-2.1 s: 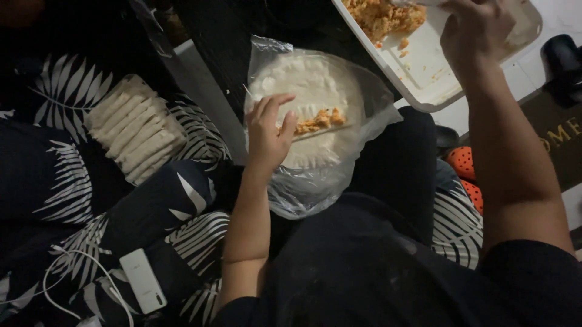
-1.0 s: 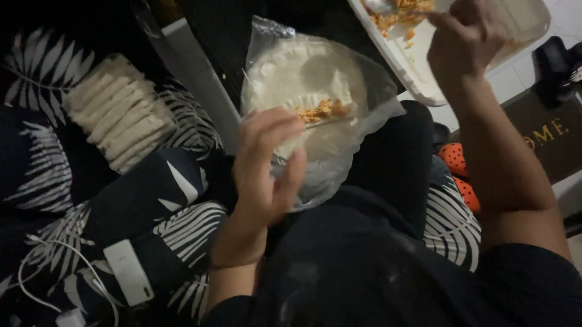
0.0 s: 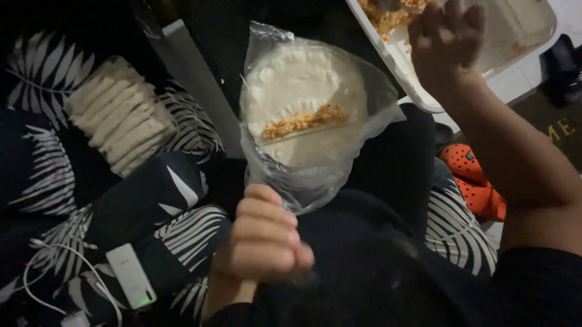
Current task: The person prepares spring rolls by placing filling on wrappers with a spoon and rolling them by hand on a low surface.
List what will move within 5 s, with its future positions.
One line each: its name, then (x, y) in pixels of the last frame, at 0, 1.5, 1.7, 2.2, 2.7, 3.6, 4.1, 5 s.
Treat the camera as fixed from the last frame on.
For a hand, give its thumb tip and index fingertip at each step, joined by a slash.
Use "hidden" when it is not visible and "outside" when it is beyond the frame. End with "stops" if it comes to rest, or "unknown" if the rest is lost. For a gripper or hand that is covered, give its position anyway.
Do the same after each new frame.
metal spoon: hidden (410, 33) (365, 96) (360, 109) (359, 111) (357, 113) (362, 106) (367, 110)
left hand: (311, 250)/(284, 261) (305, 177)/(304, 165) (306, 171)/(304, 160) (313, 160)/(311, 147) (310, 158)/(304, 143) (312, 159)/(302, 145) (310, 156)/(303, 146) (322, 133)/(313, 107)
right hand: (430, 22)/(420, 10) (442, 42)/(444, 35) (406, 88)/(392, 94) (403, 109)/(397, 121) (410, 112)/(407, 127) (393, 127)/(391, 131) (395, 114)/(395, 124) (402, 114)/(400, 125)

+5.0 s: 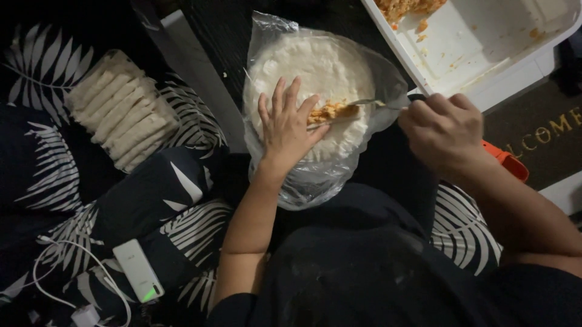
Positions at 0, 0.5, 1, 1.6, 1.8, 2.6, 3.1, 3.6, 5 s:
metal spoon: (376, 104) (362, 107) (342, 109) (365, 118) (373, 106) (451, 29) (437, 58) stops
left hand: (327, 126)/(318, 99) (331, 127)/(316, 98) (309, 129)/(306, 102) (311, 131)/(305, 102) (312, 130)/(306, 101) (254, 156)/(249, 146) (282, 142)/(270, 129) (293, 133)/(283, 131) (283, 145)/(277, 146)
right hand: (412, 106)/(409, 118) (382, 121)/(388, 125) (362, 120)/(366, 122) (392, 129)/(391, 134) (402, 124)/(400, 126) (487, 66)/(478, 46) (456, 72)/(446, 66) (359, 119)/(361, 123) (364, 116)/(370, 118)

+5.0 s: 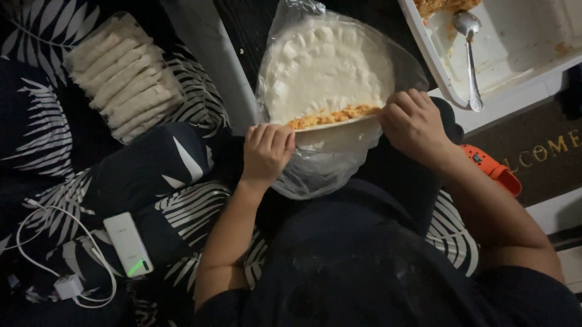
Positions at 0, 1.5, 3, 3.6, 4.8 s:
spring roll wrapper with orange filling: (329, 87) (324, 81) (321, 81) (321, 75) (323, 70)
left hand: (295, 132)/(288, 132) (315, 116)/(325, 97) (299, 100)/(299, 91) (290, 101)/(294, 91) (336, 102)/(320, 65)
right hand: (380, 111)/(386, 114) (344, 106)/(342, 102) (346, 89)/(336, 82) (353, 77)/(344, 76) (336, 72)/(327, 65)

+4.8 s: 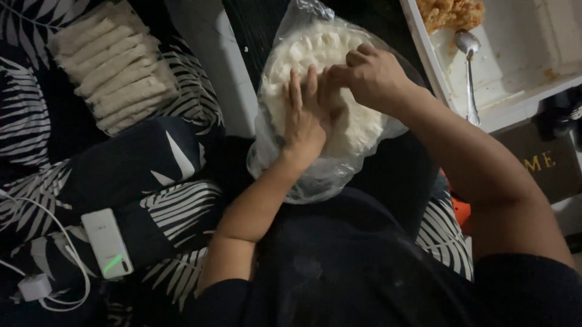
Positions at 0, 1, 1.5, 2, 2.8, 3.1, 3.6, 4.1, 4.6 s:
right hand: (342, 77)/(334, 70) outside (299, 67)/(309, 75) outside (329, 27)/(325, 29) unknown

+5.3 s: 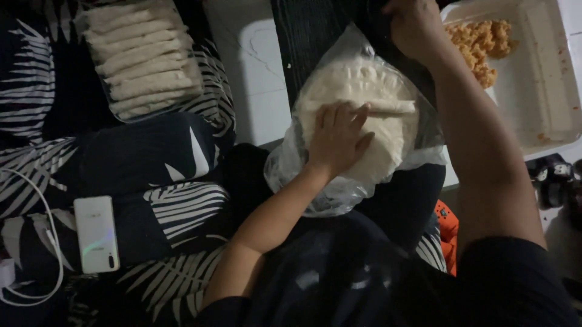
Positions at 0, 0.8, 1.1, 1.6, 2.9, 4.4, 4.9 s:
spring roll wrapper with orange filling: (360, 105) (363, 107) (365, 107) (359, 96) (389, 92) (121, 71) hidden
left hand: (373, 133)/(366, 105) (376, 137)/(353, 110) (369, 128)/(363, 109) (348, 90)/(352, 88) (374, 98)/(381, 92) (143, 67)/(132, 70) (273, 70)/(275, 62)
right hand: (396, 17)/(380, 16) (366, 89)/(358, 83) (391, 88)/(383, 87) (373, 94)/(378, 97) (395, 103)/(379, 83) (374, 170)/(373, 152) (353, 164)/(353, 159)

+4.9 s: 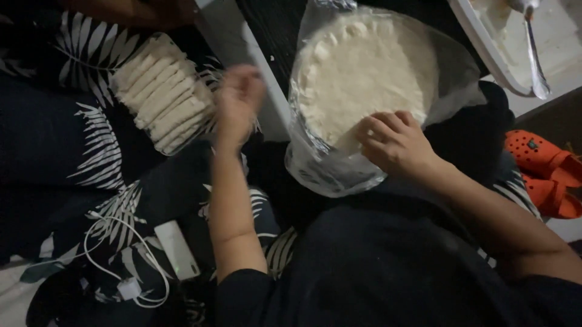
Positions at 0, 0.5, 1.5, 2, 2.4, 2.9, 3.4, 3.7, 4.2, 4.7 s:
thin round spring roll wrapper: (367, 80) (368, 76) (362, 77) (368, 77) (366, 78) (370, 72) (366, 70) (384, 85) (507, 147) (337, 79)
left hand: (250, 80)/(251, 70) (324, 88)/(325, 77) (324, 71)/(316, 56) (340, 82)/(342, 78) (342, 87)/(346, 80) (367, 106)/(369, 100) (351, 85)/(360, 72) (344, 87)/(350, 64) (365, 105)/(369, 79) (311, 91)/(332, 78)
right hand: (362, 144)/(360, 139) (373, 147)/(369, 133) (375, 143)/(373, 137) (373, 146)/(367, 134) (381, 142)/(372, 127) (366, 81)/(380, 94) (374, 88)/(388, 97) (430, 107)/(426, 106) (556, 175)/(578, 152) (409, 66)/(390, 53)

